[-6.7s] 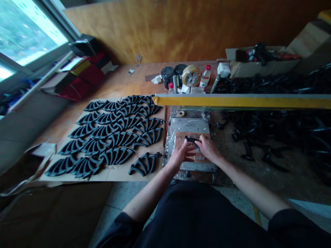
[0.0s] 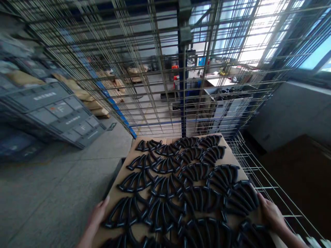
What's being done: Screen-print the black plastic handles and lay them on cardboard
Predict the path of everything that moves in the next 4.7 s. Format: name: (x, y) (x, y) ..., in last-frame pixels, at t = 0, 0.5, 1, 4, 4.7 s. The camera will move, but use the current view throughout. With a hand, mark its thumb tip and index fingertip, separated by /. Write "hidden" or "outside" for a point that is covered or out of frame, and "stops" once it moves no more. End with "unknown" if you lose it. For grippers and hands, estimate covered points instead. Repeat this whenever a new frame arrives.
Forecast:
cardboard sheet with rows of black handles: (178, 196) (181, 174) (184, 180) (267, 175) hidden
hinged wire rack shelf: (178, 69) (178, 69) (181, 23) hidden hidden
left hand: (110, 196)/(110, 203) (118, 166)/(120, 169) (167, 47)/(156, 29) unknown
right hand: (257, 192)/(255, 201) (265, 193)/(265, 195) (258, 206)/(256, 208) outside unknown

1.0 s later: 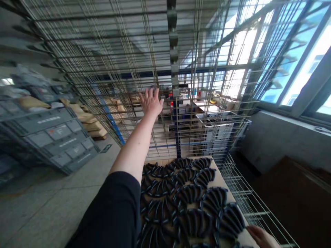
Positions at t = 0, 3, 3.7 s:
cardboard sheet with rows of black handles: (178, 207) (251, 196) hidden
right hand: (247, 231)/(247, 234) outside unknown

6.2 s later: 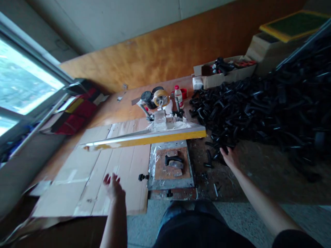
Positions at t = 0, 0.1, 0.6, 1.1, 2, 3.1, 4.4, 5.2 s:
aluminium screen-printing frame with yellow edge: (153, 134) (153, 134) (171, 161) (178, 158) (180, 153) (192, 119) (177, 158) (174, 156)
clear block squeegee: (160, 120) (160, 120) (160, 120) (163, 158) (152, 136) (152, 136) (148, 171) (142, 124)
black plastic handle: (174, 160) (174, 160) hidden hidden hidden (133, 172) (116, 178) (116, 178)
left hand: (113, 169)/(110, 168) (110, 156)/(110, 154) (139, 166)/(147, 162) (153, 169)/(154, 163) (128, 158)/(140, 156) (135, 172)/(132, 178) (152, 167)/(153, 161) (129, 156)/(140, 154)
right hand: (222, 149)/(225, 147) (223, 150)/(225, 149) (186, 133)/(188, 129) (167, 159)/(166, 161) (178, 117)/(181, 114) (207, 145)/(205, 143) (171, 166)/(169, 169) (178, 123)/(180, 120)

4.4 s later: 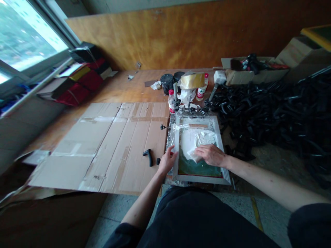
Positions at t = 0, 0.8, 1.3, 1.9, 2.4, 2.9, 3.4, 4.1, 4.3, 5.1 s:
aluminium screen-printing frame with yellow edge: (199, 148) (208, 145) (225, 110) (225, 110) (226, 118) (199, 147) (199, 148) (220, 128) (228, 113) (228, 113)
clear block squeegee: (195, 154) (200, 102) (200, 102) (200, 102) (200, 102) (196, 130) (195, 149) (197, 102) stops
black plastic handle: hidden hidden (187, 149) (144, 157) (146, 161) stops
black plastic handle: hidden hidden hidden (234, 142) (194, 150) hidden hidden (197, 150) (196, 148) (141, 161)
left hand: (177, 152)/(175, 147) (170, 135)/(175, 137) (189, 149)/(194, 154) (149, 156)/(147, 162) (164, 116)/(178, 120) (176, 153)/(174, 147) (177, 153)/(175, 148) (163, 121)/(174, 121) (181, 135)/(187, 138) (144, 157)/(142, 168)
right hand: (201, 154)/(198, 157) (216, 111)/(215, 109) (192, 152)/(193, 153) (227, 143)/(225, 138) (200, 152)/(194, 147) (196, 134)/(195, 127) (198, 152)/(195, 153) (223, 119)/(221, 123) (197, 149)/(199, 149) (225, 150)/(223, 147)

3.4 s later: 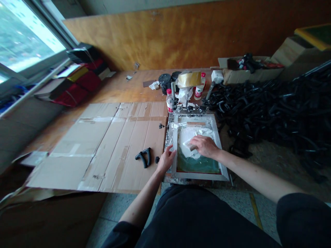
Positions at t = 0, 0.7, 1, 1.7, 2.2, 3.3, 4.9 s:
aluminium screen-printing frame with yellow edge: (197, 146) (217, 125) (225, 110) (225, 110) (224, 112) (198, 145) (223, 107)
clear block squeegee: (192, 145) (194, 100) (194, 100) (194, 100) (194, 100) (191, 153) (195, 98)
black plastic handle: hidden (194, 145) (194, 144) (139, 159) stops
black plastic handle: hidden hidden hidden (225, 143) (191, 146) hidden (133, 164)
left hand: (175, 151)/(173, 146) (160, 118)/(171, 118) (179, 132)/(184, 136) (143, 156)/(141, 166) (163, 111)/(175, 115) (175, 150)/(173, 147) (139, 161)/(139, 168)
right hand: (196, 149)/(193, 150) (220, 117)/(218, 120) (195, 147)/(197, 147) (222, 148)/(221, 145) (196, 146)/(192, 145) (196, 153)/(192, 153) (232, 139)/(225, 134)

